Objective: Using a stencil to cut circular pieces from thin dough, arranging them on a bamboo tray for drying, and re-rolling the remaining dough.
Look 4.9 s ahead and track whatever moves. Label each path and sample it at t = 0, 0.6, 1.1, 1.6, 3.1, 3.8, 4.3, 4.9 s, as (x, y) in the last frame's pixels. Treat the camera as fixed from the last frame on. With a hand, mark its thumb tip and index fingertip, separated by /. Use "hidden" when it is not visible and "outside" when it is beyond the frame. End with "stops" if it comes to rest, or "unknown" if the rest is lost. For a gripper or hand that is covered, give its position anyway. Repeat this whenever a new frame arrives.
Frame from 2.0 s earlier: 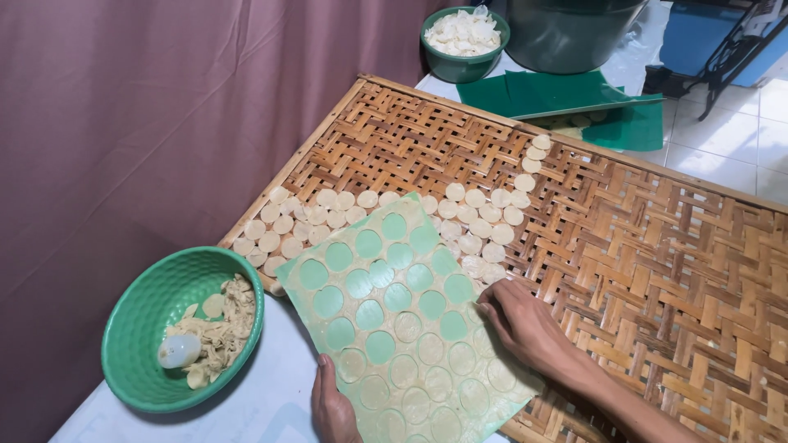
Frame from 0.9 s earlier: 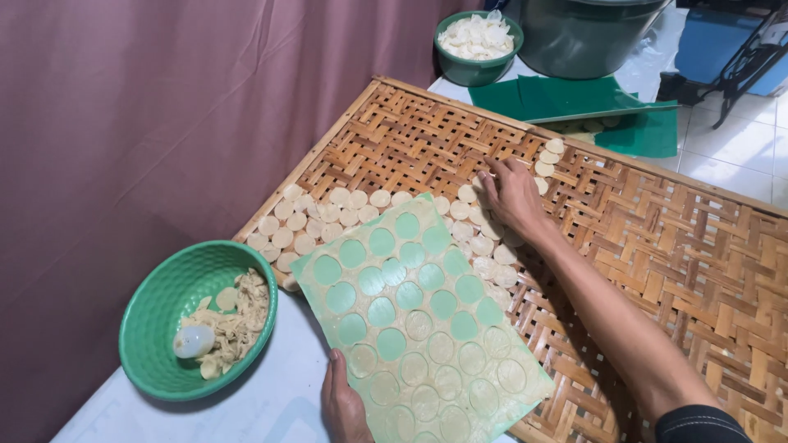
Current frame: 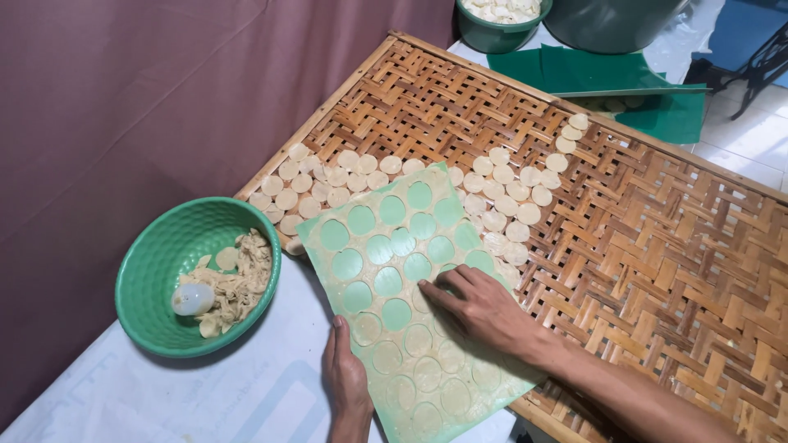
green plastic sheet with thin dough: (420, 303) (422, 303) (423, 304) (424, 306) (416, 300) (418, 302) (405, 290) (394, 290)
round dough disc: (424, 299) (426, 298) (462, 248) (519, 163) stops
round dough disc: (444, 323) (444, 323) (444, 323) (444, 323) (445, 319) (532, 162) stops
left hand: (336, 324)/(353, 311) (335, 324)/(351, 314) (334, 325)/(351, 315) (334, 326)/(353, 317) (333, 321)/(353, 311) (331, 323)/(350, 310) (323, 321)/(344, 307) (314, 325)/(337, 308)
right hand: (430, 301)/(418, 284) (421, 293)/(427, 289) (469, 237)/(467, 241) (519, 153)/(522, 157) (447, 322)/(447, 317) (540, 157)/(540, 158) (517, 229)/(518, 236) (494, 301)/(486, 289)

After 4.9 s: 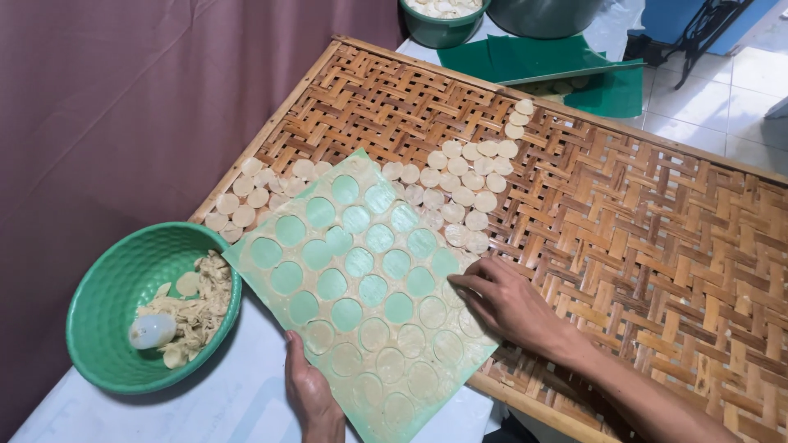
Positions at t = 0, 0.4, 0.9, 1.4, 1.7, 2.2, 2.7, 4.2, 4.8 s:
green plastic sheet with thin dough: (366, 293) (370, 291) (365, 290) (370, 295) (368, 292) (332, 255) (347, 240) (359, 225) (352, 220)
round dough disc: (454, 294) (457, 292) (467, 243) (496, 137) stops
round dough disc: (432, 313) (432, 313) (432, 313) (432, 313) (432, 313) (432, 313) (447, 259) (507, 119) (507, 119)
left hand: (287, 338)/(310, 318) (290, 339)/(313, 319) (287, 336)/(302, 320) (289, 339)/(304, 323) (286, 342)/(305, 326) (253, 319)/(269, 293) (271, 303)/(282, 277) (284, 270)/(300, 255) (288, 277)/(302, 254)
right hand: (462, 292)/(453, 281) (455, 290)/(459, 285) (473, 233)/(471, 238) (501, 129)/(505, 134) (502, 128)/(504, 125) (448, 255)/(440, 246) (435, 260)/(438, 256) (468, 167)/(464, 166) (426, 269)/(419, 258)

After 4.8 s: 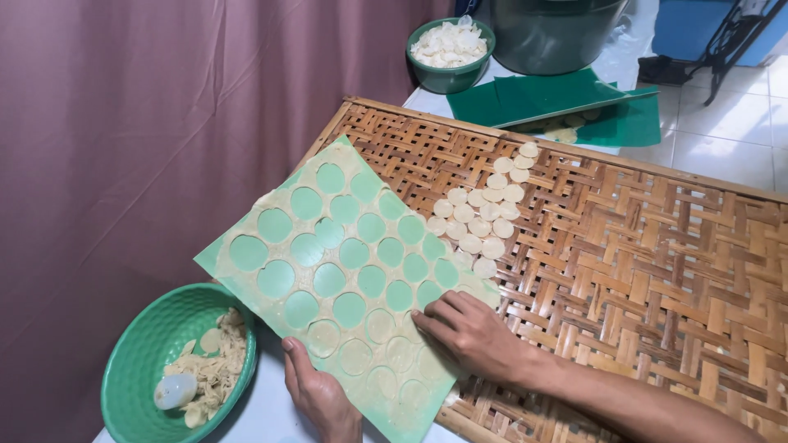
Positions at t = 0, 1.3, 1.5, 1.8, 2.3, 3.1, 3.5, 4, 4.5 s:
green plastic sheet with thin dough: (348, 282) (357, 292) (352, 291) (336, 287) (336, 289) (344, 293) (350, 294) (340, 295) (343, 302)
round dough disc: (412, 326) (465, 183) stops
round dough disc: (459, 304) (459, 304) (459, 304) (459, 304) (452, 304) (469, 278) (514, 165) (507, 163) (497, 160)
left hand: (285, 346)/(302, 318) (284, 346)/(304, 322) (280, 346)/(301, 321) (267, 347)/(283, 321) (268, 353)/(285, 324) (271, 353)/(287, 330) (275, 355)/(290, 336) (268, 359)/(282, 337) (268, 366)/(292, 334)
right hand: (424, 327)/(416, 315) (474, 177)/(472, 179) (465, 179)/(468, 174) (456, 272)/(450, 265) (457, 302)/(455, 291) (475, 264)/(471, 262) (511, 163)/(514, 165) (508, 148)/(507, 141) (387, 339)/(373, 325)

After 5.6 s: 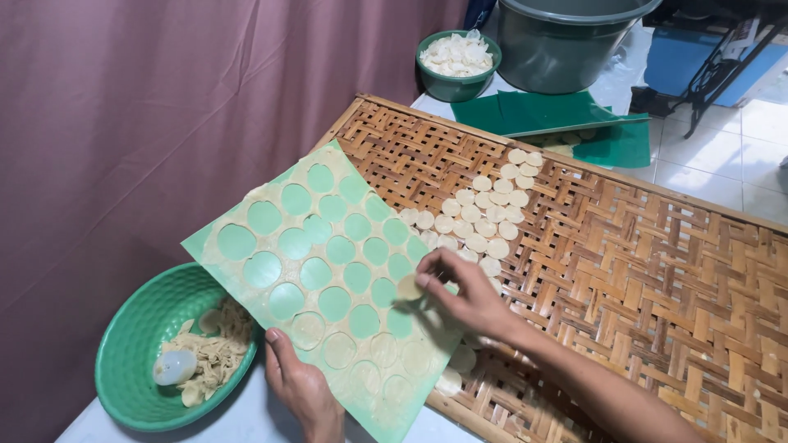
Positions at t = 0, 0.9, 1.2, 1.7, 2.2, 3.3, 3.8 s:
green plastic sheet with thin dough: (341, 283) (336, 282) (320, 276) (326, 277) stops
round dough disc: (410, 287) (430, 200) stops
round dough disc: (438, 316) (438, 316) (438, 316) (438, 316) (432, 317) (445, 188) (445, 188)
right hand: (420, 281)/(417, 277) (430, 212)/(429, 205) (433, 294)/(425, 288) (432, 315)/(430, 303) (436, 314)/(436, 313) (424, 234)/(417, 231) (394, 340)/(391, 331)

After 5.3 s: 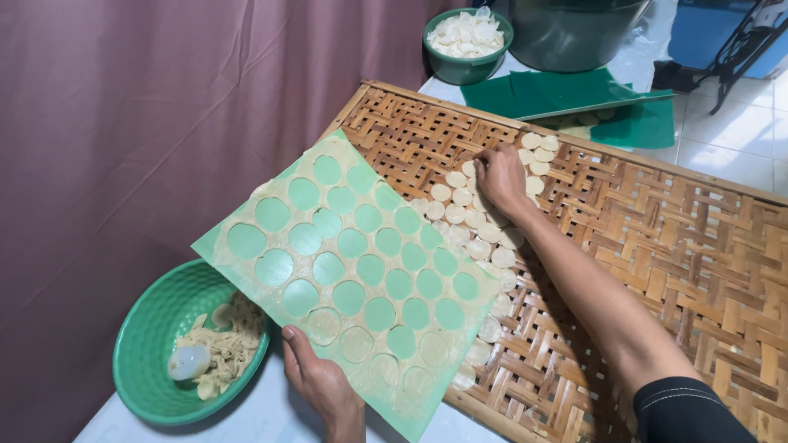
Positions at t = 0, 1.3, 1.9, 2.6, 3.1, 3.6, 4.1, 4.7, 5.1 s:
green plastic sheet with thin dough: (351, 276) (355, 265) (358, 266) (344, 262) (340, 266) (347, 263) (352, 265) (363, 268) (376, 270)
round dough disc: (433, 348) (441, 341) (492, 169) (499, 153) (499, 153) (499, 153) (499, 153) (499, 153) hidden
round dough disc: (416, 381) (416, 381) (416, 381) (416, 381) (416, 381) (427, 363) (464, 251) (512, 143) (506, 133)
left hand: (286, 333)/(298, 304) (289, 326)/(303, 298) (294, 325)/(308, 299) (290, 325)/(301, 299) (283, 335)/(295, 304) (290, 332)/(303, 302) (296, 324)/(311, 298) (299, 328)/(313, 308) (309, 321)/(328, 296)
right hand: (480, 162)/(479, 160) (443, 339)/(435, 325) (497, 168)/(495, 166) (461, 237)/(454, 234) (432, 371)/(421, 355) (427, 374)/(421, 359) (471, 244)/(465, 241) (519, 138)/(518, 136) (486, 161)/(483, 146)

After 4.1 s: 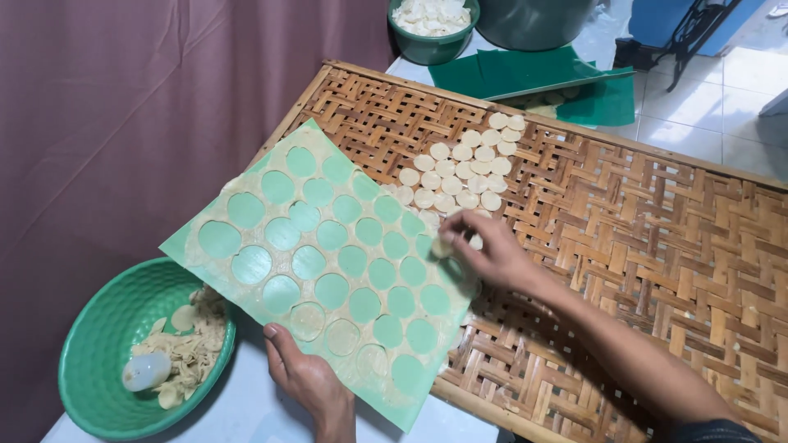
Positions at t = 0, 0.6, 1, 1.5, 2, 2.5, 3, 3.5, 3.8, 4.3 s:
green plastic sheet with thin dough: (325, 266) (337, 268) (351, 269) (390, 250) (436, 273) (426, 284) (403, 299) (424, 298) (420, 292) (416, 294)
round dough disc: (442, 245) (489, 129) (482, 119) stops
round dough disc: (307, 321) (307, 321) (307, 321) (307, 321) (397, 325) (408, 334) (494, 190) (487, 115) (470, 108) (451, 111)
left hand: (266, 333)/(282, 302) (270, 336)/(285, 312) (280, 328)/(301, 299) (323, 309)/(336, 281) (365, 320)/(381, 298) (357, 331)/(375, 310) (331, 333)/(348, 313) (339, 329)/(356, 311) (339, 331)/(358, 315) (343, 315)/(363, 300)
right hand: (448, 237)/(443, 234) (496, 124)/(495, 122) (462, 149)/(459, 134) (382, 325)/(373, 291) (416, 323)/(416, 315) (421, 333)/(421, 322) (498, 187)/(495, 186) (484, 118)/(483, 115) (478, 102)/(478, 104) (422, 283)/(416, 268)

